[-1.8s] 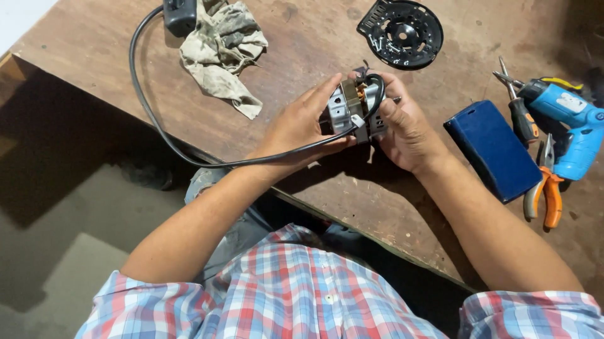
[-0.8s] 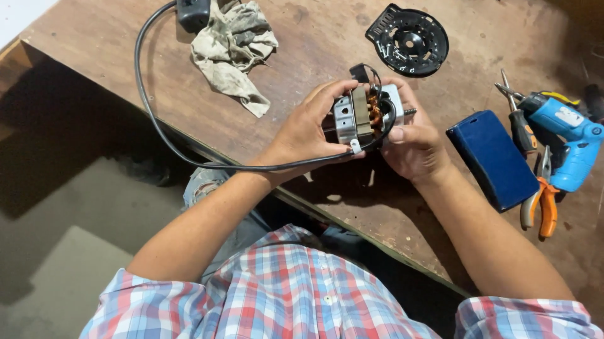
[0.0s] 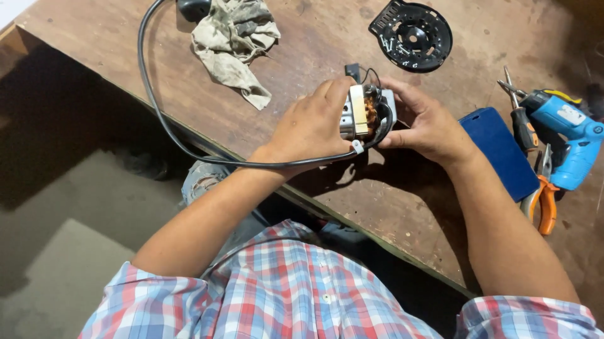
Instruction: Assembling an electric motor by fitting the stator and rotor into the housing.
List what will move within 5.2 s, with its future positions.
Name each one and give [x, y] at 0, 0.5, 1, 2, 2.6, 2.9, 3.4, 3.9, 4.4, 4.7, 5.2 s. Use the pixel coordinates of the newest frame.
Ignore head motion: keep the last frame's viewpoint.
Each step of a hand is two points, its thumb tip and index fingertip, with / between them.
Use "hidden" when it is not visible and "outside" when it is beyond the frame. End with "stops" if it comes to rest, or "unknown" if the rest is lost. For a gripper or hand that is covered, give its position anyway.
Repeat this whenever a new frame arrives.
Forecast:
silver electric motor with black cord: [365, 113] [362, 110] [356, 112] [352, 118] [351, 106] [350, 109] [348, 117] [354, 127] [354, 133] [357, 135] [358, 137]
left hand: [357, 152]/[355, 84] [355, 149]/[352, 84] [343, 137]/[354, 72] [337, 155]/[351, 66] [349, 147]/[342, 85] [348, 148]/[346, 88] [345, 164]/[350, 84] [343, 163]/[353, 83] [344, 164]/[346, 110] [347, 184]/[358, 104] [346, 170]/[355, 113]
right hand: [378, 146]/[377, 79] [366, 149]/[375, 71] [367, 141]/[376, 63] [352, 152]/[359, 87] [359, 132]/[358, 83] [357, 136]/[356, 83] [352, 153]/[361, 88] [347, 157]/[352, 104] [346, 162]/[356, 102] [351, 161]/[359, 103] [343, 170]/[358, 104]

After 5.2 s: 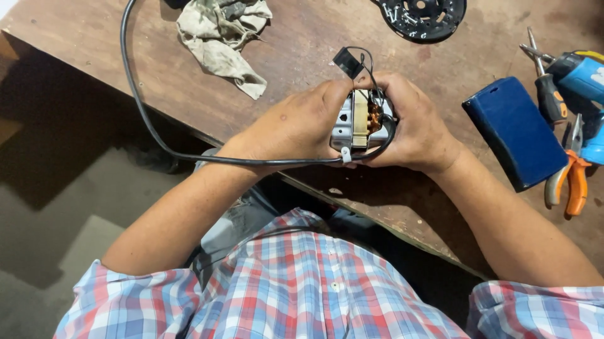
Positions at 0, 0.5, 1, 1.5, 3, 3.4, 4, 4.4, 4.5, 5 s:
silver electric motor with black cord: [361, 121] [364, 114] [368, 115] [367, 106] [358, 62] [357, 60] [354, 77] [344, 73] [345, 74] [339, 73]
left hand: [350, 158]/[358, 95] [360, 171]/[361, 89] [374, 165]/[366, 88] [375, 155]/[369, 76] [355, 34]/[364, 60] [333, 21]/[372, 61] [340, 119]/[361, 36] [343, 120]/[342, 40] [345, 118]/[344, 38] [339, 116]/[344, 33]
right hand: [347, 158]/[359, 85] [356, 162]/[362, 81] [360, 167]/[367, 69] [361, 160]/[373, 59] [353, 111]/[385, 28] [339, 101]/[385, 31] [344, 124]/[373, 40] [344, 111]/[363, 45] [345, 110]/[364, 42] [340, 118]/[367, 59]

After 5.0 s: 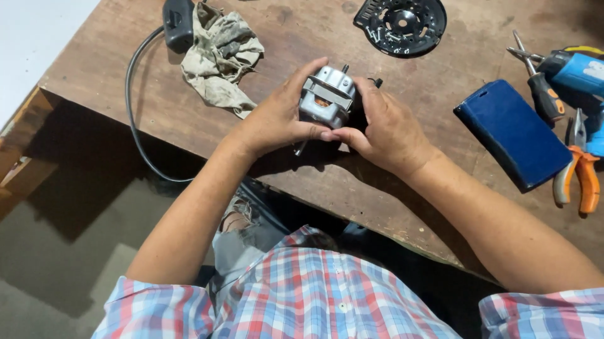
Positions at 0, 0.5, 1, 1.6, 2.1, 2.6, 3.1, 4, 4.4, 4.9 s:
silver electric motor with black cord: [327, 96] [326, 98] [327, 105] [331, 101] [335, 124] [340, 130] [341, 138] [356, 137] [362, 137] [363, 144]
left hand: [330, 135]/[328, 61] [327, 139]/[328, 63] [328, 145]/[331, 61] [361, 139]/[307, 67] [342, 160]/[333, 84] [351, 168]/[336, 95] [332, 161]/[329, 107] [319, 173]/[298, 151] [339, 189]/[321, 134] [353, 188]/[350, 108]
right hand: [333, 137]/[352, 81] [329, 140]/[354, 87] [327, 144]/[357, 91] [342, 132]/[353, 95] [351, 158]/[333, 84] [348, 148]/[340, 98] [358, 160]/[344, 101] [367, 149]/[354, 100] [372, 167]/[366, 103] [356, 182]/[365, 111]

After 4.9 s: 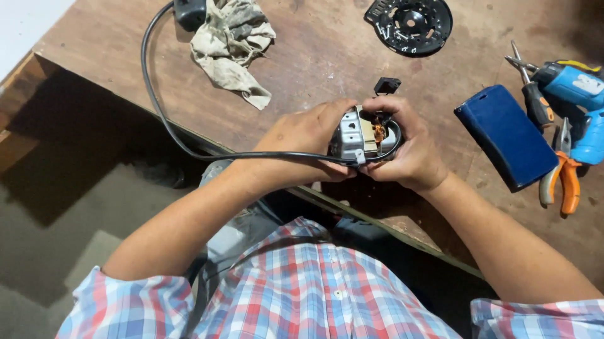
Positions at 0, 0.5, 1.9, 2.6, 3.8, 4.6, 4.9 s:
silver electric motor with black cord: [364, 136] [361, 144] [363, 145] [359, 132] [358, 144] [350, 127] [349, 122]
left hand: [353, 178]/[354, 99] [343, 115]/[343, 143] [350, 182]/[347, 116] [349, 170]/[352, 100] [356, 182]/[366, 107] [347, 163]/[342, 80] [359, 180]/[325, 112]
right hand: [355, 172]/[367, 103] [351, 172]/[367, 109] [349, 175]/[367, 112] [352, 181]/[377, 74] [355, 173]/[364, 114] [356, 162]/[369, 90] [348, 149]/[367, 91]

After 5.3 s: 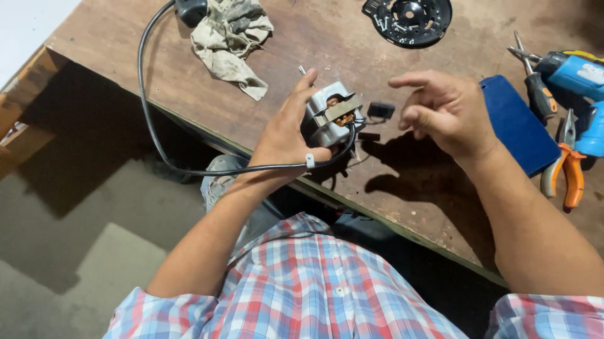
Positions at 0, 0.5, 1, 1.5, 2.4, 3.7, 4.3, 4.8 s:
silver electric motor with black cord: [335, 115] [338, 71] [337, 73] [325, 53] [314, 37] [331, 87] [339, 82] [314, 50]
left hand: [329, 151]/[325, 90] [321, 111]/[335, 47] [320, 108]/[329, 56] [328, 75]/[327, 35] [278, 17]/[336, 55] [314, 66]/[335, 62] [329, 67]/[332, 45] [331, 65]/[295, 34]
right hand: [390, 121]/[386, 81] [328, 107]/[342, 42] [331, 115]/[343, 46] [388, 49]/[360, 24] [350, 63]/[354, 89] [335, 90]/[335, 86] [358, 61]/[357, 48] [369, 55]/[368, 53]

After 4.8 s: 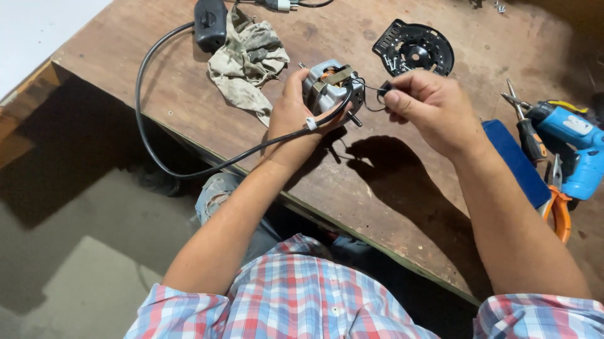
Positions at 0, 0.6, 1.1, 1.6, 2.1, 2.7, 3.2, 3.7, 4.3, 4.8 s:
silver electric motor with black cord: [332, 89] [327, 86] [336, 93] [336, 89] [328, 92] [333, 95] [336, 98] [332, 93] [350, 120] [350, 128]
left hand: [349, 105]/[314, 72] [346, 106]/[304, 82] [352, 121]/[314, 84] [353, 115]/[316, 86] [341, 105]/[312, 86] [349, 115]/[320, 77] [356, 131]/[317, 77] [348, 97]/[313, 86] [322, 105]/[358, 142] [329, 141]/[332, 157]
right hand: [384, 97]/[382, 95] [340, 34]/[334, 40] [397, 150]/[394, 140] [388, 152]/[390, 145] [363, 132]/[370, 124] [360, 142]/[363, 130] [362, 141]/[365, 128] [365, 140]/[368, 122] [353, 157]/[374, 94] [343, 145]/[367, 114]

